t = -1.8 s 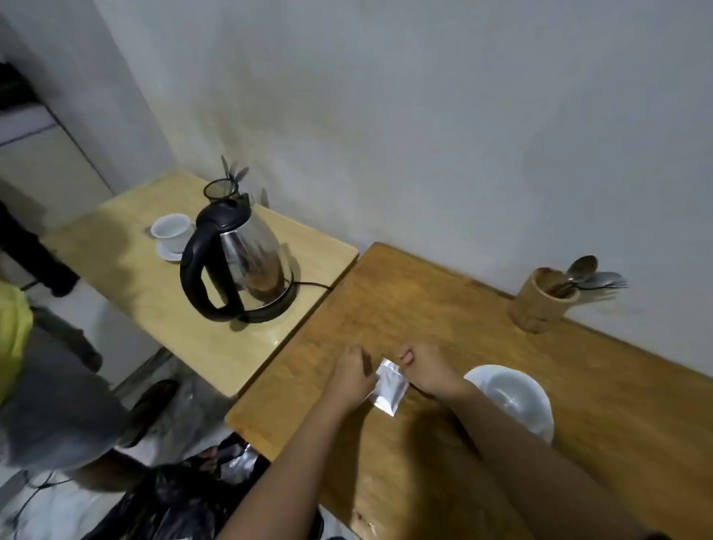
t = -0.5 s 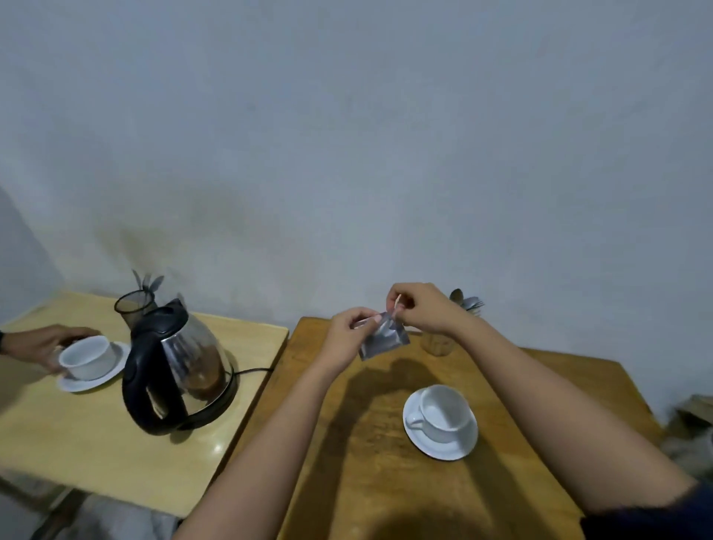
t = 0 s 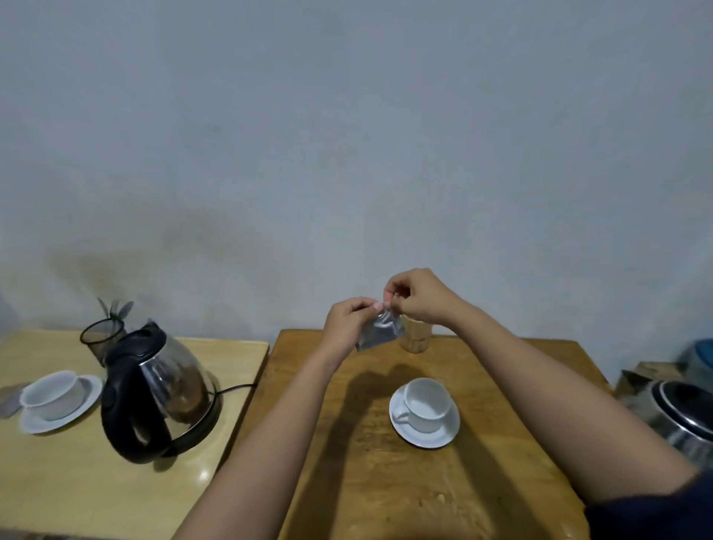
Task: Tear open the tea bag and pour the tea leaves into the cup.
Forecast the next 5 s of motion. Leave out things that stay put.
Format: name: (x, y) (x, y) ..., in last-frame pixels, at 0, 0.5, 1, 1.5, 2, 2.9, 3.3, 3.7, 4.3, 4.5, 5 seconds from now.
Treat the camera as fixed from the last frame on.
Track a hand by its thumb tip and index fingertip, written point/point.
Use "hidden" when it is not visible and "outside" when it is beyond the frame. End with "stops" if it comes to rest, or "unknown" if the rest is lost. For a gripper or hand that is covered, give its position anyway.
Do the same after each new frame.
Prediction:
silver foil tea packet: (380, 330) (330, 328) (260, 317) (234, 390) (282, 381) (449, 343) (447, 375) (441, 383) (432, 380) stops
left hand: (379, 306)/(385, 308) (329, 306)/(334, 304) (252, 303)/(255, 298) (223, 372)/(227, 370) (273, 363)/(277, 361) (431, 345)/(432, 343) (433, 372)/(428, 348) (422, 376)/(426, 378) (413, 381)/(415, 381) stops
right hand: (394, 302)/(385, 306) (353, 321)/(340, 322) (327, 342)/(323, 346) (343, 427)/(332, 433) (347, 416)/(339, 417) (455, 350)/(452, 348) (456, 373)/(453, 372) (445, 371)/(445, 375) (439, 377)/(446, 380) (434, 381)/(444, 383) (433, 383)/(442, 386)

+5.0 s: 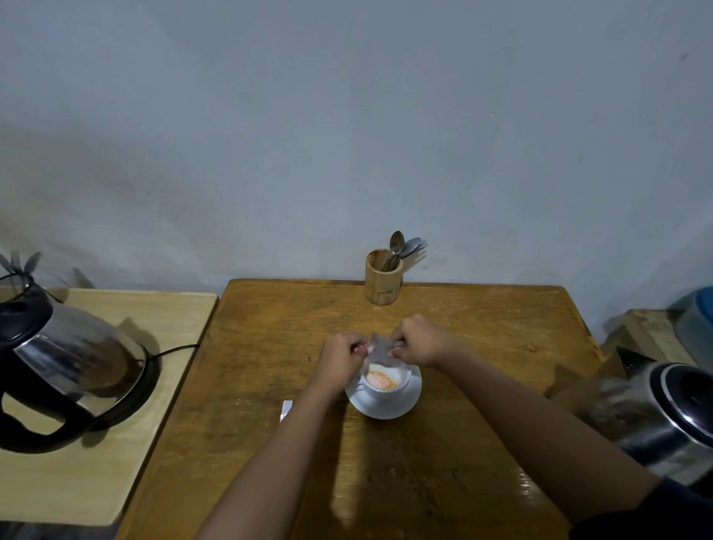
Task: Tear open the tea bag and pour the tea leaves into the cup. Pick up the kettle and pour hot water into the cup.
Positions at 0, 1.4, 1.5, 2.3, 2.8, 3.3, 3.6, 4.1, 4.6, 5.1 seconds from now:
silver foil tea packet: (384, 351) (284, 380) (278, 393) (276, 423) stops
steel electric kettle with black handle: (648, 423) (648, 423) (648, 423) (648, 423) (648, 423) (648, 423) (648, 423) (646, 442) (650, 443) (641, 427)
left hand: (367, 347)/(370, 343) (266, 390)/(263, 396) (259, 403)/(258, 406) (255, 432)/(263, 423) (260, 429)/(264, 406) (289, 405)/(288, 385) (350, 380)/(353, 375) (361, 376)/(362, 371) (356, 372)/(361, 368) (364, 372)/(364, 366)
right hand: (390, 353)/(399, 359) (300, 382)/(300, 377) (294, 395)/(295, 390) (288, 429)/(286, 419) (289, 428)/(287, 410) (338, 391)/(334, 384) (535, 329)/(523, 316) outside outside outside

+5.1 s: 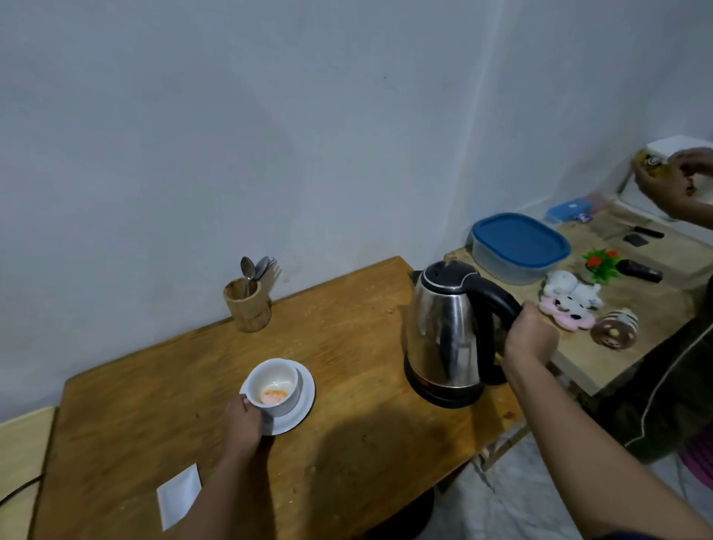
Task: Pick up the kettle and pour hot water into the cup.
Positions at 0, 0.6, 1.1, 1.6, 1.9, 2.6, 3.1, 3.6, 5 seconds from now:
steel electric kettle with black handle: (450, 328) (382, 325) (348, 337) (346, 339) (347, 344) (346, 352) stops
right hand: (524, 306)/(507, 318) (428, 261)/(422, 281) (364, 264)/(373, 287) (346, 271)/(357, 289) (340, 275)/(353, 295) (339, 286)/(351, 304) (340, 288)/(354, 308) (339, 286)/(351, 308) (346, 286)/(355, 310)

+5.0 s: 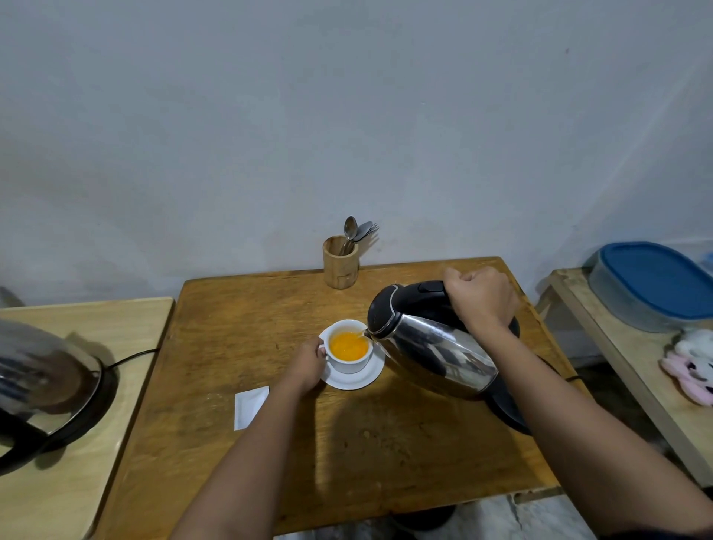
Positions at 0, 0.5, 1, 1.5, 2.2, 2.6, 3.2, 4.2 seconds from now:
steel electric kettle with black handle: (431, 340) (430, 340) (428, 341) (427, 339) (426, 340) (442, 337) (530, 346) (559, 364)
right hand: (457, 273)/(461, 300) (454, 274)/(459, 301) (450, 274)/(453, 300) (449, 274)/(455, 301) (451, 273)/(456, 300) (508, 281)/(504, 307) (637, 342)/(623, 349) (681, 389)/(670, 391)

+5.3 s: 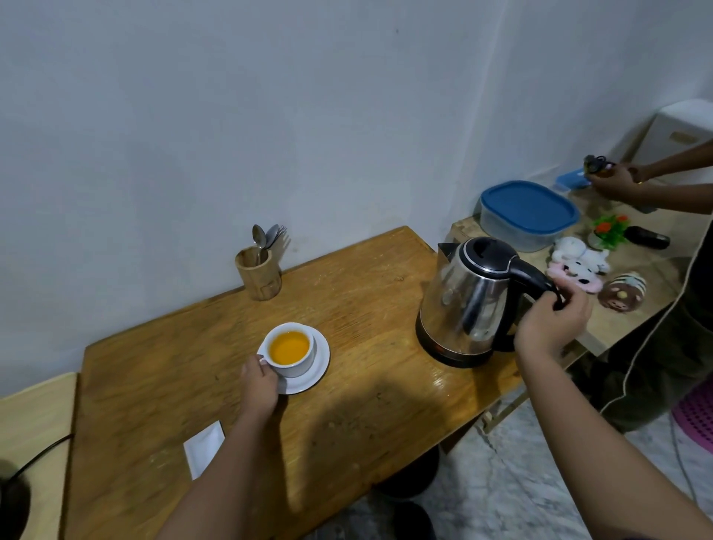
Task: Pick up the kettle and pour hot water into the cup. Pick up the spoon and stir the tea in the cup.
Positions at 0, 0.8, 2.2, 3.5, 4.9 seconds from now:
metal spoon: (260, 247) (262, 248) (240, 216) (286, 326) (292, 341)
right hand: (553, 295)/(553, 281) (267, 254)/(259, 263) (236, 216)/(237, 218) (275, 323)/(275, 324) (280, 328)/(279, 330)

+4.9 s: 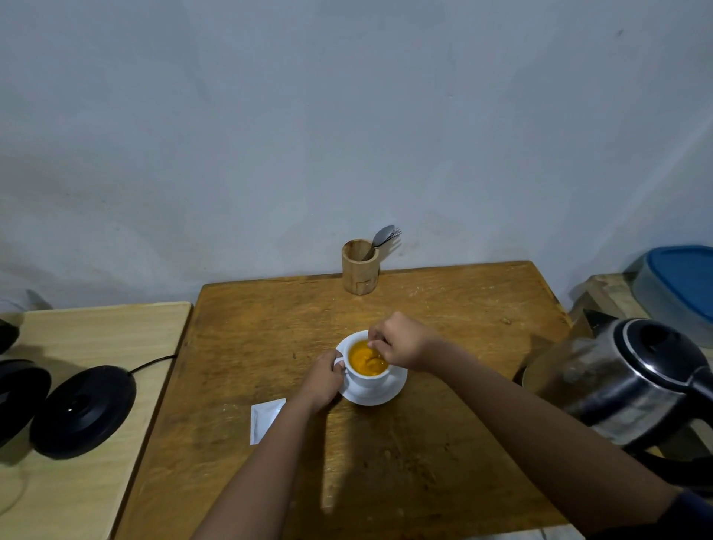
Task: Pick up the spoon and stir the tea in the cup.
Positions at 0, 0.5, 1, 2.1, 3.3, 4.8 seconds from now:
metal spoon: (373, 350) (368, 343) (365, 353) (371, 346) (367, 347) (412, 311)
right hand: (370, 339)/(367, 339) (363, 333)/(363, 338) (361, 337)/(359, 341) (365, 336)/(364, 337) (362, 336)/(361, 341) (435, 296)/(429, 298)

